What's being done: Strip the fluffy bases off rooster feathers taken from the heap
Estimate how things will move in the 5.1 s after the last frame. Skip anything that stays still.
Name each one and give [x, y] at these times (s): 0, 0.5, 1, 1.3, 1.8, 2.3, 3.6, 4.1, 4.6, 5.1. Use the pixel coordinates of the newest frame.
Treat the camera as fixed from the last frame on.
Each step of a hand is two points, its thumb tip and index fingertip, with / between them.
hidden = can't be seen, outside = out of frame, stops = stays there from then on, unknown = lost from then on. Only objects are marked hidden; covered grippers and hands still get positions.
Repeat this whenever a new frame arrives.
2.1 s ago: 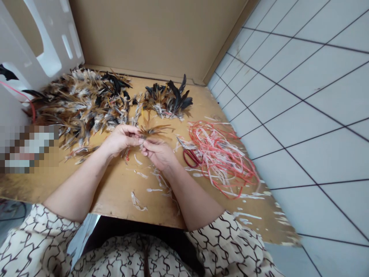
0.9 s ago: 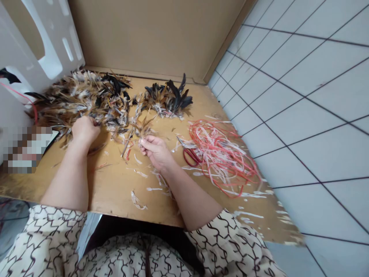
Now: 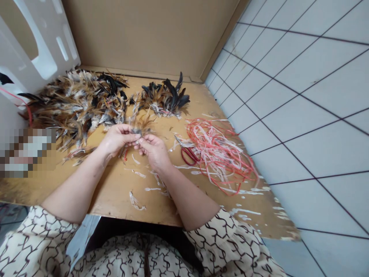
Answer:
bunch of brown feathers: [140, 129] [141, 129] [137, 130] [139, 129] [134, 128] [146, 140] [131, 129] [139, 138] [133, 134] [132, 132]
left hand: [146, 138]/[136, 137] [148, 136]/[137, 135] [146, 140]/[137, 135] [148, 140]/[137, 138] [147, 138]/[139, 133] [159, 146]/[151, 145] [145, 134]/[137, 136] [154, 143]/[150, 139] [150, 141]/[143, 137] [146, 138]/[139, 135]
right hand: [135, 137]/[140, 141] [137, 137]/[141, 140] [135, 140]/[141, 144] [136, 138]/[141, 142] [145, 127]/[142, 133] [153, 123]/[143, 129] [139, 132]/[139, 139] [150, 127]/[143, 131] [140, 138]/[140, 134] [140, 140]/[143, 141]

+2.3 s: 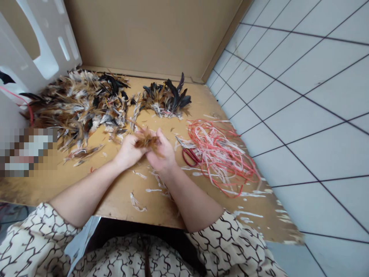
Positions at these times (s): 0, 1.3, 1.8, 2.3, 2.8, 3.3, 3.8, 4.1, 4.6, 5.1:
bunch of brown feathers: [147, 141] [132, 130] [140, 139] [135, 135] [133, 133] stops
left hand: [160, 147]/[153, 146] [146, 135]/[138, 137] [155, 144]/[151, 139] [151, 142]/[144, 138] [147, 139]/[141, 136] [146, 139]/[140, 136] [146, 139]/[140, 137] [147, 139]/[140, 138] stops
right hand: [155, 124]/[144, 129] [140, 133]/[140, 140] [152, 127]/[145, 131] [141, 139]/[141, 134] [141, 141]/[145, 141] [140, 140]/[142, 138] [142, 138]/[143, 137] [141, 139]/[141, 137] [140, 134]/[138, 143] [138, 138]/[139, 146]

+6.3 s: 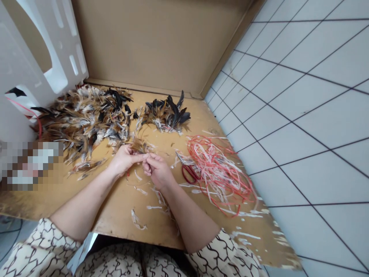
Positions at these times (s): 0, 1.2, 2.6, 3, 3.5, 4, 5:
bunch of brown feathers: [137, 148] [137, 151] [142, 159] [140, 161] [141, 163] [141, 162] [143, 156]
left hand: [153, 157]/[145, 158] [153, 155]/[148, 155] [148, 157]/[152, 157] [145, 159]/[146, 165] [144, 161]/[141, 168] [144, 160]/[142, 167] [141, 156]/[142, 160]
right hand: [143, 154]/[145, 162] [146, 148]/[145, 153] [144, 158]/[148, 165] [146, 159]/[147, 165] [145, 160]/[148, 167] [147, 161]/[150, 167] [191, 136]/[185, 134]

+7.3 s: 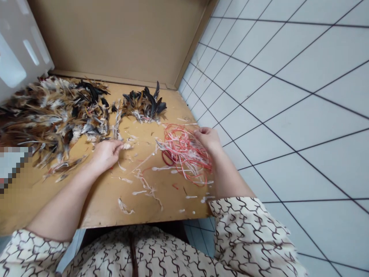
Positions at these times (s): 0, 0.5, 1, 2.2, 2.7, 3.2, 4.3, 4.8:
bunch of brown feathers: [124, 146] [124, 146] [124, 146] [123, 145] [124, 143] [120, 139] [123, 140] [125, 141]
short pale plastic string: hidden [204, 143] [204, 141] [208, 126] [169, 140] [131, 139] [127, 145] [124, 147]
left hand: [120, 146]/[122, 152] [120, 147]/[121, 151] [120, 147]/[121, 151] [119, 146]/[121, 149] [123, 143]/[123, 149] [126, 140]/[125, 143] [129, 141]/[126, 144] [128, 141]/[126, 146]
right hand: [192, 133]/[195, 135] [203, 146]/[205, 147] [203, 141]/[205, 141] [209, 117]/[211, 122] [169, 132]/[174, 135] [135, 139]/[137, 140] [132, 144]/[127, 143] [125, 147]/[128, 155]

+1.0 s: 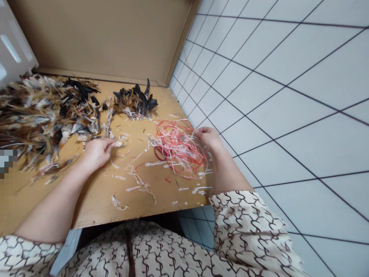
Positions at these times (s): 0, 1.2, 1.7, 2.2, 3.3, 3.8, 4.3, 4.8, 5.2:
bunch of brown feathers: [116, 143] [115, 143] [116, 140] [110, 136] [114, 137] [117, 138] [117, 140] [118, 143] [125, 148]
short pale plastic string: [193, 135] [196, 120] [159, 134] [122, 135] [119, 142] [115, 144] [116, 144] [119, 141] [124, 145]
left hand: [112, 144]/[113, 149] [111, 144]/[114, 147] [115, 141]/[115, 147] [117, 137]/[117, 139] [120, 138]/[117, 141] [119, 138]/[118, 143] [116, 142]/[122, 144] [118, 144]/[120, 150] [128, 148]/[125, 152]
right hand: [193, 134]/[194, 135] [197, 111]/[199, 116] [159, 127]/[164, 130] [126, 136]/[128, 136] [123, 141]/[119, 140] [117, 144]/[120, 152] [117, 141]/[120, 149] [119, 138]/[122, 145] [121, 140]/[125, 144]

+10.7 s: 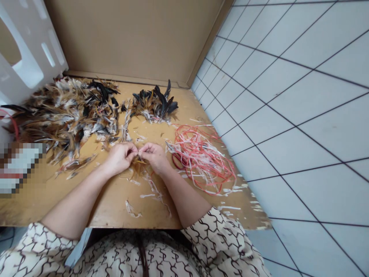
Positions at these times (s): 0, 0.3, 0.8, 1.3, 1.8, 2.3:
left hand: [134, 154]/[135, 156] [140, 153]/[136, 153] [137, 156]/[137, 148] [136, 156]/[139, 151] [143, 150]/[138, 149] [143, 146]/[135, 149]
right hand: [137, 153]/[141, 153] [137, 153]/[141, 152] [138, 153]/[139, 154] [140, 152]/[133, 153] [140, 149]/[134, 149] [141, 148]/[138, 150]

